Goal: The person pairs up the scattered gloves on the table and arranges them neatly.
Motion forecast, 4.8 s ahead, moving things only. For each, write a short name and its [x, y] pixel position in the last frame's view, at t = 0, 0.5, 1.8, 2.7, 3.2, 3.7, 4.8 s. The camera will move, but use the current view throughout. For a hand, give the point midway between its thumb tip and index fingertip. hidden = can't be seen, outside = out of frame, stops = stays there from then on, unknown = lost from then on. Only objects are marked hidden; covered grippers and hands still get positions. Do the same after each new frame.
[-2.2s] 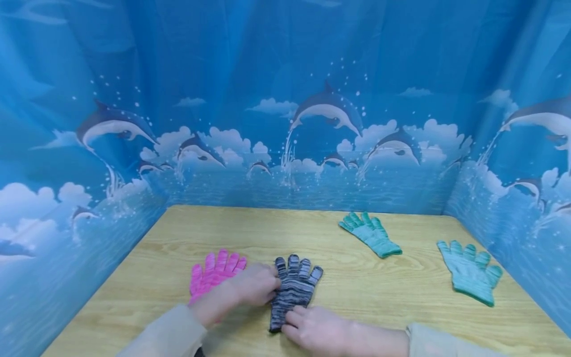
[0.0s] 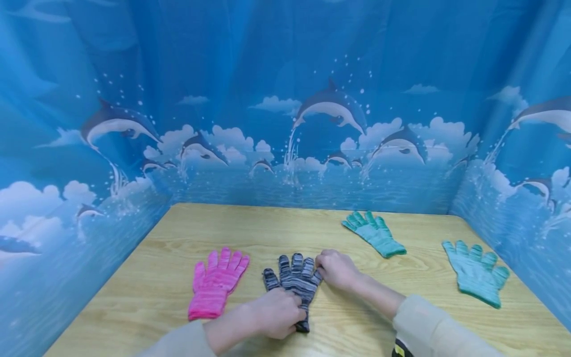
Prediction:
left hand: [294, 327] [294, 328] [293, 328] [294, 328] [297, 334] [295, 330] [276, 278]
right hand: [317, 270] [315, 264] [308, 265] [296, 258] [294, 259] [294, 257] [292, 277]

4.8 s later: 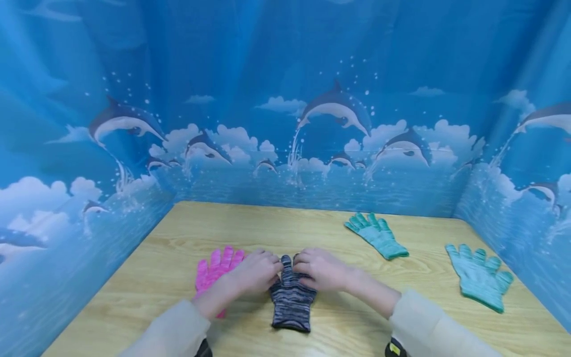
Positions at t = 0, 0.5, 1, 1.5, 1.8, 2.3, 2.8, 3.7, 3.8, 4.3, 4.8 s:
left hand: [278, 277] [273, 281] [277, 280] [278, 278] [280, 277] [275, 275] [274, 291] [282, 280] [282, 280] [281, 280] [276, 261]
right hand: [295, 277] [295, 316] [289, 315] [291, 314] [290, 314] [291, 314] [291, 314] [304, 311] [305, 312] [303, 310] [297, 280]

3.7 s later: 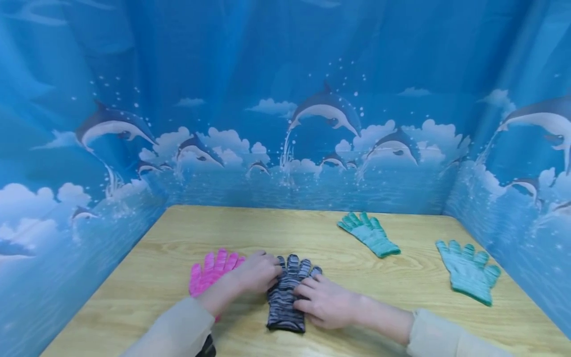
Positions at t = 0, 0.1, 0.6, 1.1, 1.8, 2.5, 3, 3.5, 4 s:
left hand: [276, 281] [276, 281] [275, 281] [270, 262] [275, 259] [274, 273] [274, 274] [274, 274] [287, 285]
right hand: [298, 311] [299, 312] [298, 310] [291, 281] [292, 284] [290, 257] [287, 255] [289, 252] [290, 261]

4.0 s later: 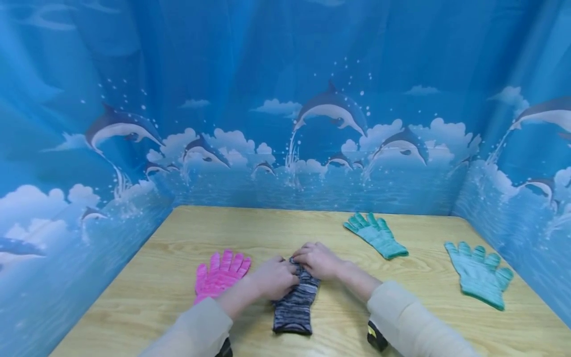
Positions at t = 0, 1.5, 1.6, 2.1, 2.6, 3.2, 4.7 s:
black and gray striped gloves: [299, 296] [296, 299] [297, 299] [295, 305] [294, 306] [294, 311] [293, 311]
left hand: [292, 286] [298, 293] [298, 292] [306, 292] [310, 292] [314, 298] [314, 299]
right hand: [295, 262] [304, 260] [304, 258] [307, 266] [315, 262] [319, 268] [316, 271]

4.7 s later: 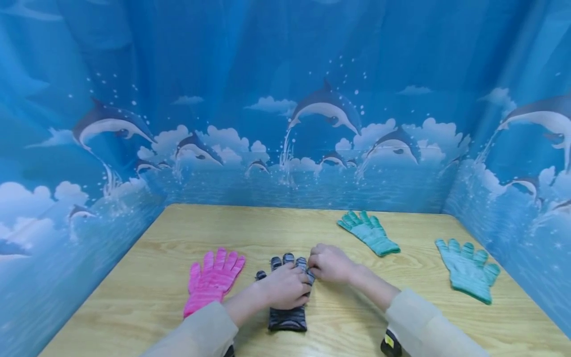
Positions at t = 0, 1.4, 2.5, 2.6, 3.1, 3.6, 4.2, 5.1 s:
black and gray striped gloves: [290, 309] [296, 282] stops
green knit glove: [369, 233] [369, 233] [369, 233] [369, 233] [371, 231] [370, 237] [368, 238] [384, 240]
left hand: [308, 297] [326, 258] [375, 247] [379, 249] [390, 259] [381, 266] [376, 266] [372, 234]
right hand: [311, 269] [349, 244] [430, 248] [434, 248] [448, 255] [448, 255] [459, 265] [460, 272]

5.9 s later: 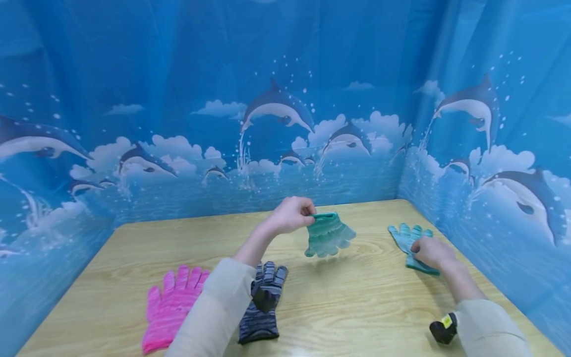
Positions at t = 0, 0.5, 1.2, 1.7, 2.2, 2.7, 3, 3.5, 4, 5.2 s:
green knit glove: [328, 234] [317, 232] [316, 229] [321, 231] [334, 242] [343, 258] [344, 266] [336, 266] [338, 274] [340, 282]
green knit glove: [411, 247] [409, 246] [386, 230] [381, 225] [381, 227] [378, 230] [374, 230] [365, 236] [363, 237] [345, 251]
left hand: [315, 219] [307, 217] [307, 216] [313, 222] [325, 234] [332, 253] [330, 268] [333, 288] [340, 303] [335, 325]
right hand: [414, 254] [411, 251] [392, 226] [388, 221] [387, 223] [384, 226] [379, 227] [370, 231] [366, 233] [348, 249]

